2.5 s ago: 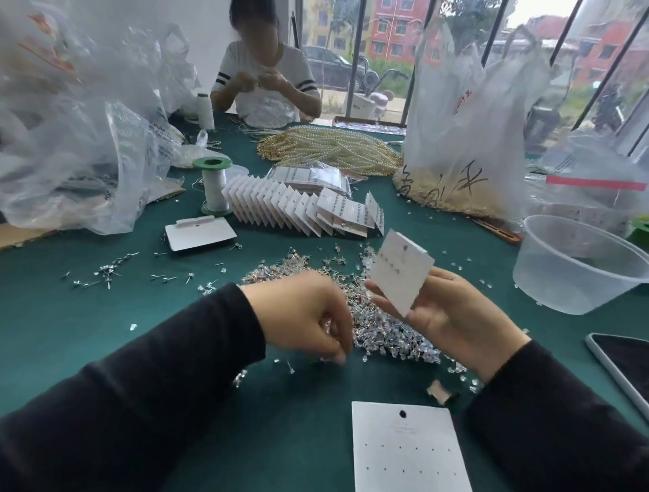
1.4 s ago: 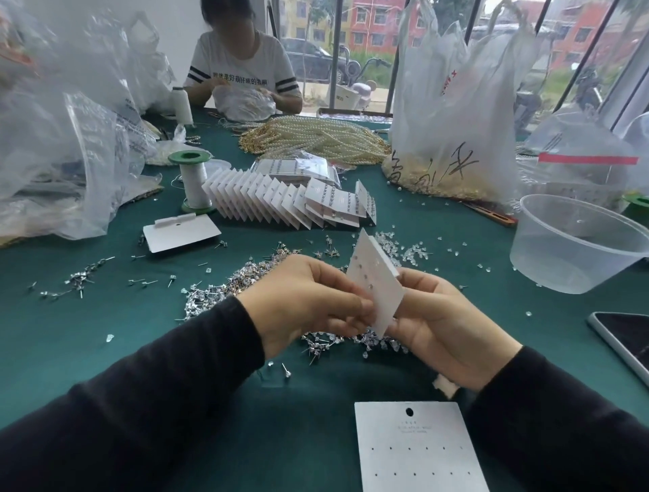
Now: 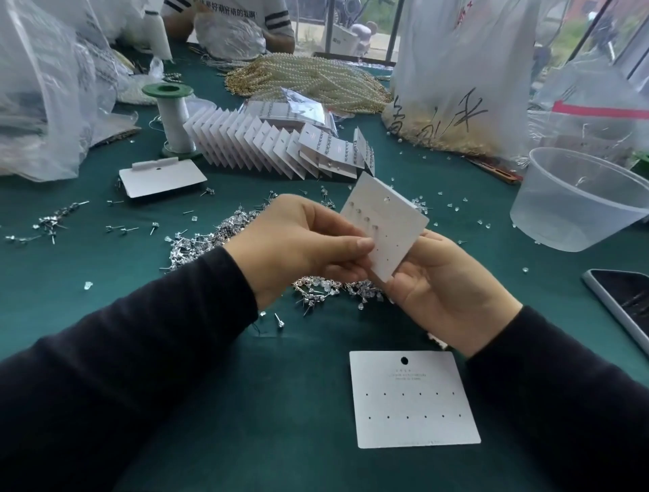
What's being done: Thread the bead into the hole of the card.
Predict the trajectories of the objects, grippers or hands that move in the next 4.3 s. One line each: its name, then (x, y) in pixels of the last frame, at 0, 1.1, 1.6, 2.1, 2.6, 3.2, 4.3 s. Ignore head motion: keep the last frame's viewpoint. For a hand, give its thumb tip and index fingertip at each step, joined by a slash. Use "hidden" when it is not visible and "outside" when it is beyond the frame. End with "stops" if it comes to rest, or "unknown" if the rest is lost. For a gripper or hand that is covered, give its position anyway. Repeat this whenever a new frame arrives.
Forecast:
white earring card with studs: (384, 224) (385, 223) (369, 211) (354, 227) (356, 221) (341, 211) (346, 222)
left hand: (372, 253)/(375, 257) (369, 256)/(368, 249) (370, 252)/(380, 250) (347, 254)/(362, 231) (367, 242)/(375, 247) (339, 230)/(341, 237) (347, 240)/(343, 248)
right hand: (381, 242)/(354, 218) (384, 237)/(358, 220) (367, 235)/(377, 236) (369, 242)/(367, 235) (373, 231)/(371, 233) (435, 261)/(433, 267) (441, 268)/(430, 269)

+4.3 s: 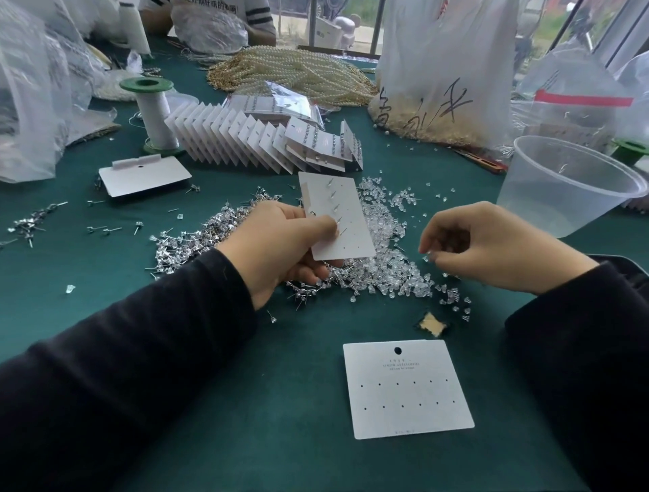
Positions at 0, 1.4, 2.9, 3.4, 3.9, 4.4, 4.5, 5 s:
white earring card with studs: (336, 215) (343, 217) (385, 210) (381, 243) (383, 243) (379, 246) (379, 246) (374, 250)
left hand: (337, 233)/(333, 241) (346, 241)/(341, 264) (297, 301)/(288, 298) (349, 223)/(354, 211) (348, 220)/(334, 209) (342, 208)/(327, 200) stops
right hand: (431, 258)/(420, 259) (346, 247)/(343, 240) (413, 208)/(389, 201) (376, 214)/(335, 208) (365, 237)/(339, 219) (361, 244)/(342, 207) (369, 238)/(342, 207) (368, 239)/(358, 230)

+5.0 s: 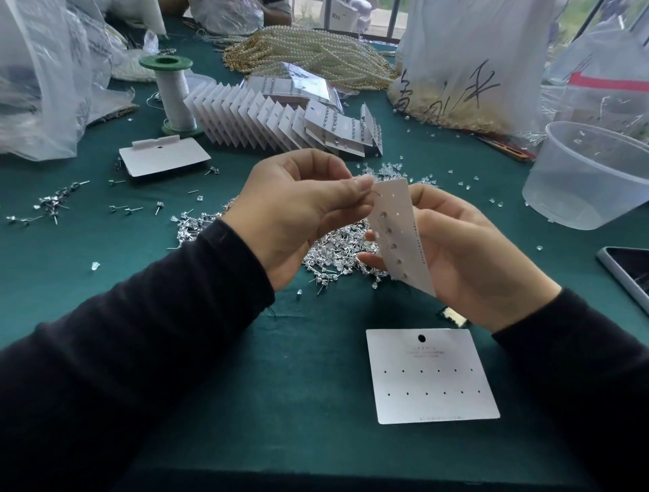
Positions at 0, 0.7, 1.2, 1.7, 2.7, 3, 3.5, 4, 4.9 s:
white earring card with studs: (402, 234) (400, 212) (376, 201) (389, 217) (376, 230) (376, 230) (374, 232) (373, 244) (382, 205)
left hand: (374, 187)/(354, 181) (360, 203)/(352, 193) (337, 202)/(338, 190) (350, 214)/(348, 203) (364, 220)/(360, 214) (365, 216)/(368, 213) (366, 211)/(366, 199) (364, 215)/(370, 201) (303, 167)/(305, 173)
right hand: (396, 223)/(385, 213) (433, 175)/(434, 159) (458, 239)/(449, 244) (443, 202)/(442, 197) (371, 216)/(367, 215) (368, 219)/(365, 216) (377, 216)/(373, 214) (374, 221)/(371, 226) (371, 173)/(334, 184)

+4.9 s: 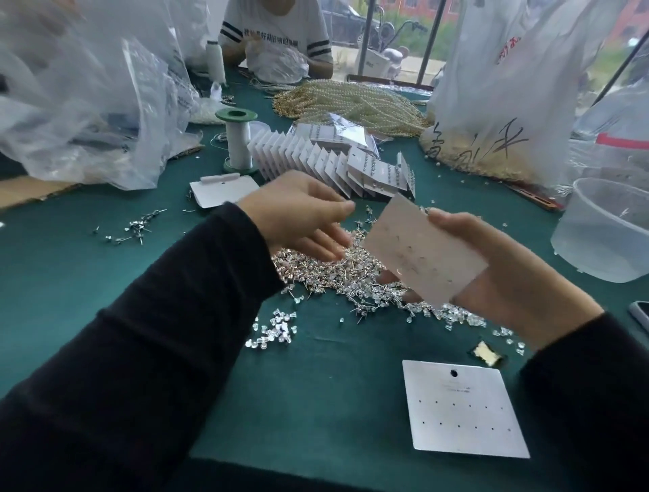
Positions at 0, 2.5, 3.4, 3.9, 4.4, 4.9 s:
white earring card with studs: (424, 251) (438, 252) (415, 258) (410, 259) (405, 259) (401, 261)
left hand: (352, 211)/(352, 215) (299, 218)/(281, 240) (383, 214)/(375, 211) (388, 210)/(364, 224) (383, 209)/(362, 231) (389, 213)/(367, 233)
right hand: (417, 225)/(381, 228) (480, 203)/(408, 226) (437, 224)/(371, 223) unknown

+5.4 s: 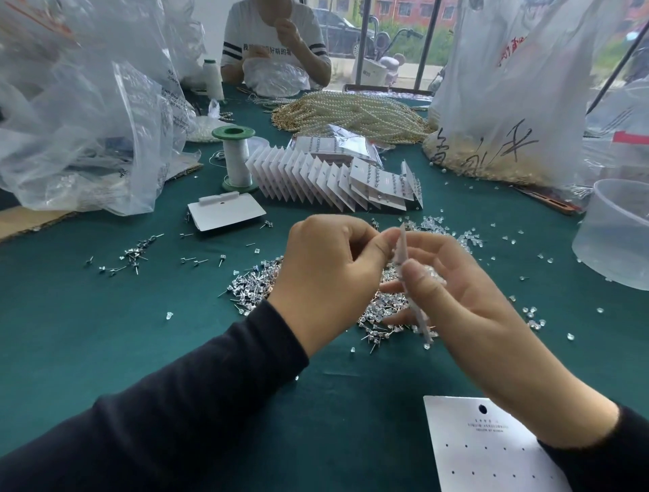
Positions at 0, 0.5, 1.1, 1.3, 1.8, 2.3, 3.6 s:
white earring card with studs: (410, 284) (417, 273) (399, 271) (403, 278) (412, 304) (409, 309) (412, 322)
left hand: (405, 224)/(389, 259) (392, 253)/(394, 267) (362, 247)/(366, 261) (365, 252)/(371, 266) (382, 260)/(385, 280) (388, 260)/(391, 283) (390, 262)/(390, 294)
right hand: (405, 269)/(383, 241) (387, 285)/(392, 220) (514, 293)/(506, 300) (481, 269)/(476, 270) (404, 268)/(403, 262) (396, 266)/(392, 266) (401, 275)/(393, 276)

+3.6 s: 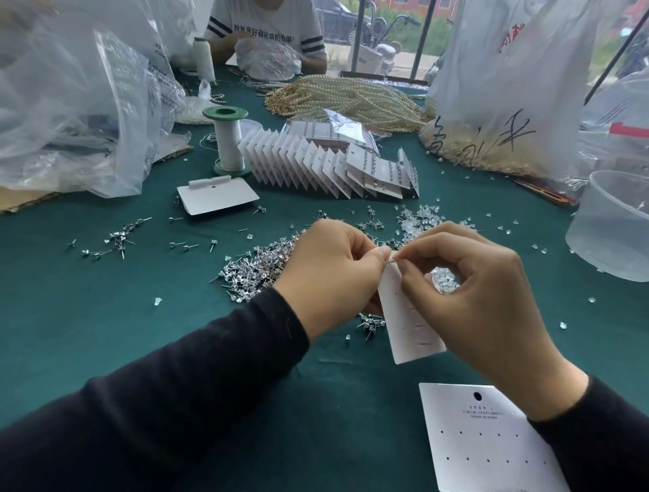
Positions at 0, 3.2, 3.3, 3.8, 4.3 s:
white earring card with studs: (409, 309) (456, 289) (453, 286) (405, 287) (410, 289)
left hand: (388, 249)/(387, 281) (418, 246)/(409, 247) (423, 246)/(417, 242) (392, 253)/(400, 261) (401, 252)/(412, 277)
right hand: (399, 262)/(391, 262) (410, 267)/(393, 252) (402, 284)/(398, 243) (408, 251)/(411, 238) (402, 257)/(403, 255)

